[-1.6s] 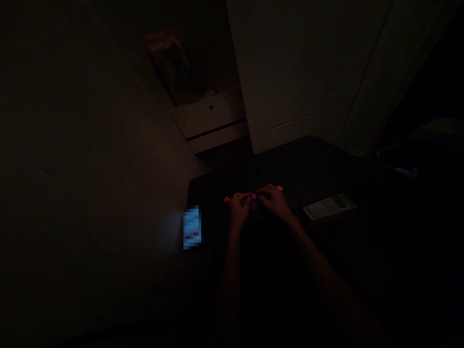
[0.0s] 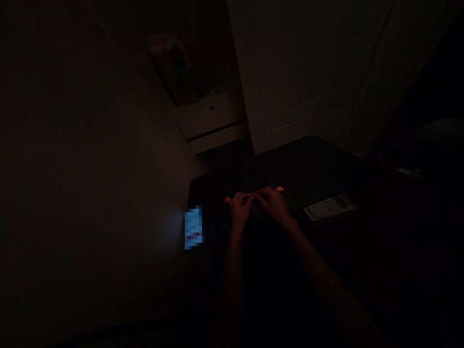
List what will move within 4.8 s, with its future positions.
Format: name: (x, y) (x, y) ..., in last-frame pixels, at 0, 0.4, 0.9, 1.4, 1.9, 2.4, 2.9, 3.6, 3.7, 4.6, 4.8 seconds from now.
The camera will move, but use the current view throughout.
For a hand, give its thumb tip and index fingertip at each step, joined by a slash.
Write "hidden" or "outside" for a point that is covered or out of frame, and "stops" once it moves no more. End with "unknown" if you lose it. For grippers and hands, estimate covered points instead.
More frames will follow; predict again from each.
right hand: (256, 195)/(253, 195) (255, 195)/(253, 196) (256, 195)/(254, 196) (256, 198)/(253, 194) (254, 197)/(254, 196) (255, 196)/(254, 196) (255, 197)/(253, 197) (257, 196)/(254, 196) (255, 196)/(254, 197) (276, 189)/(273, 185) (273, 186)/(273, 185)

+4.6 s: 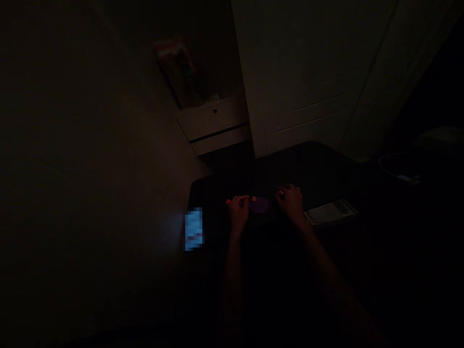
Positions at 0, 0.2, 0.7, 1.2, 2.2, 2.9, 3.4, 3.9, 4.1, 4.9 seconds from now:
small orange piece: (281, 192) (276, 190) (254, 195) (254, 198) (253, 198) (252, 200) (247, 202) stops
left hand: (246, 199)/(250, 198) (244, 199)/(248, 197) (250, 196)/(251, 196) (256, 199)/(254, 199) (253, 198)/(251, 199) (256, 201)/(253, 201) (253, 202)/(252, 201) (249, 200)/(248, 200) stops
right hand: (277, 193)/(274, 188) (274, 189)/(274, 188) (256, 193)/(254, 194) (257, 196)/(255, 198) (254, 198)/(252, 197) (256, 202)/(254, 202) (255, 202)/(253, 202) (269, 188)/(268, 190) (271, 186)/(270, 189) (269, 192)/(268, 192)

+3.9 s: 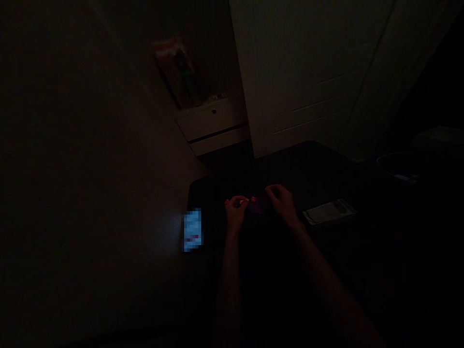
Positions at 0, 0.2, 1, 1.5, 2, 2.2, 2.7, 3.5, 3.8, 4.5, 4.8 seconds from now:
left hand: (248, 201)/(246, 200) (247, 201)/(246, 200) (248, 200)/(246, 200) (247, 199)/(246, 200) (247, 199)/(245, 200) (247, 199)/(246, 199) (246, 199)/(244, 199) (240, 203)/(240, 200) stops

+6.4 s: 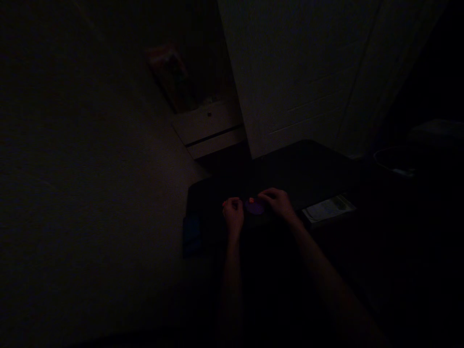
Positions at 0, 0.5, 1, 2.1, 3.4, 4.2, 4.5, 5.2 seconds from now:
right hand: (259, 195)/(259, 196) (259, 197)/(256, 194) (258, 198)/(256, 195) (258, 199)/(255, 196) (265, 200)/(257, 194) (266, 195)/(260, 186) (261, 187)/(259, 187) (258, 198)/(257, 200)

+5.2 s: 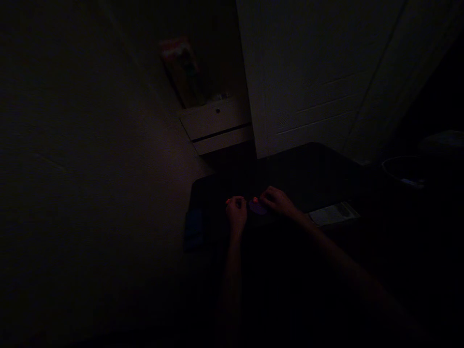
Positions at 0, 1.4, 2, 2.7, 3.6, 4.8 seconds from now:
small orange piece: hidden (252, 175) (257, 197) (266, 201) (268, 201) (264, 198)
left hand: (243, 200)/(244, 199) (249, 177)/(250, 180) (256, 200)/(251, 203) (260, 202)/(263, 208) stops
right hand: (262, 198)/(262, 200) (256, 175)/(254, 177) (267, 201)/(265, 199) (267, 204)/(269, 203) stops

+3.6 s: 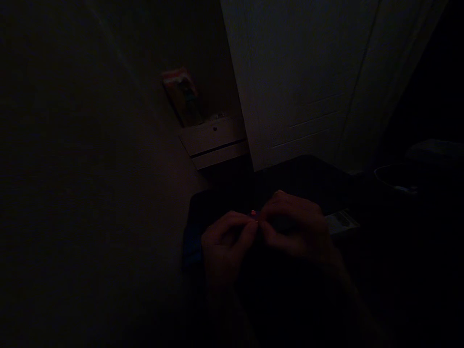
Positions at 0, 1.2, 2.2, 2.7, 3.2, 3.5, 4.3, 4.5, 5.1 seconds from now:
small orange piece: (258, 220) (256, 217) (251, 215) (249, 215) (245, 215) (245, 215) (247, 214) (246, 217) (242, 219)
left hand: (256, 222)/(256, 226) (255, 220)/(254, 225) (251, 217)/(250, 221) (250, 216)/(245, 219) (244, 219)/(245, 230) (248, 219)/(244, 223) (246, 215)/(244, 224) (248, 219)/(243, 223) (240, 217)/(239, 222)
right hand: (259, 222)/(257, 225) (258, 221)/(258, 224) (255, 218)/(251, 219) (261, 222)/(247, 210) (256, 223)/(245, 217) (255, 224)/(245, 218) (256, 222)/(246, 217) (258, 220)/(247, 215) (256, 222)/(245, 218)

